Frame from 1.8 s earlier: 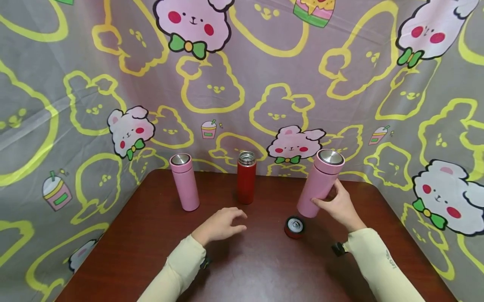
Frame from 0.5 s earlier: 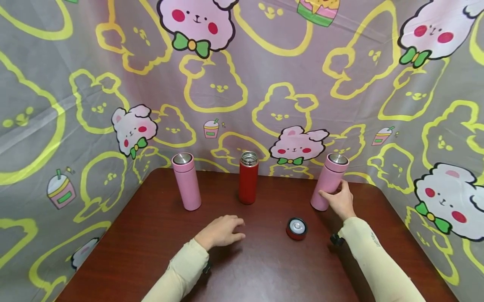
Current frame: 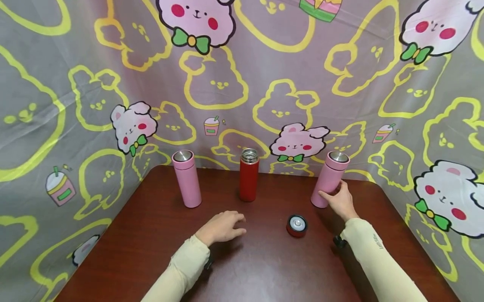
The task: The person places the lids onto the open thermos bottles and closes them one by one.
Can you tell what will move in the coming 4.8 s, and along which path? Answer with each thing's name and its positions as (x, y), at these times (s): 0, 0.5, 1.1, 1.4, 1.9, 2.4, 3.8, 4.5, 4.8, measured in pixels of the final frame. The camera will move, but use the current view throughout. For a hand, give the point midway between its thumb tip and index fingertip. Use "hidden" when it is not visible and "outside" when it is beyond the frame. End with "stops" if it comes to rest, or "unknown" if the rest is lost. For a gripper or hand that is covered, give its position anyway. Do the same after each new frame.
red thermos bottle: (248, 176) (248, 176) (248, 176) (249, 176) (249, 176) (250, 178) (260, 211) (263, 216) (262, 216)
red thermos lid: (296, 226) (296, 226) (296, 226) (295, 225) (293, 224) (292, 226) (297, 209) (298, 200) (296, 200)
left hand: (245, 228) (237, 200) (242, 176) (245, 170) (250, 167) (252, 171) (264, 205) (268, 212) (267, 210)
right hand: (329, 187) (325, 209) (299, 223) (293, 223) (291, 225) (290, 228) (294, 208) (293, 198) (292, 198)

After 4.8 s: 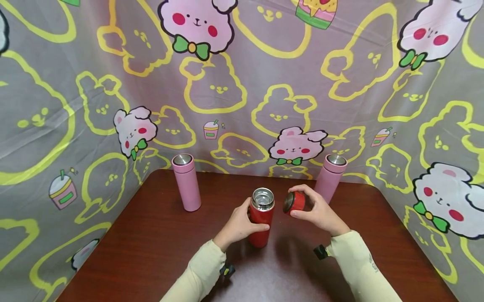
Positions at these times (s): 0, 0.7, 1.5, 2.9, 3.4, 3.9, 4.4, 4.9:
red thermos lid: (294, 203) (294, 201) (293, 194) (265, 193) stops
right hand: (291, 202) (293, 202) (293, 190) (266, 188) stops

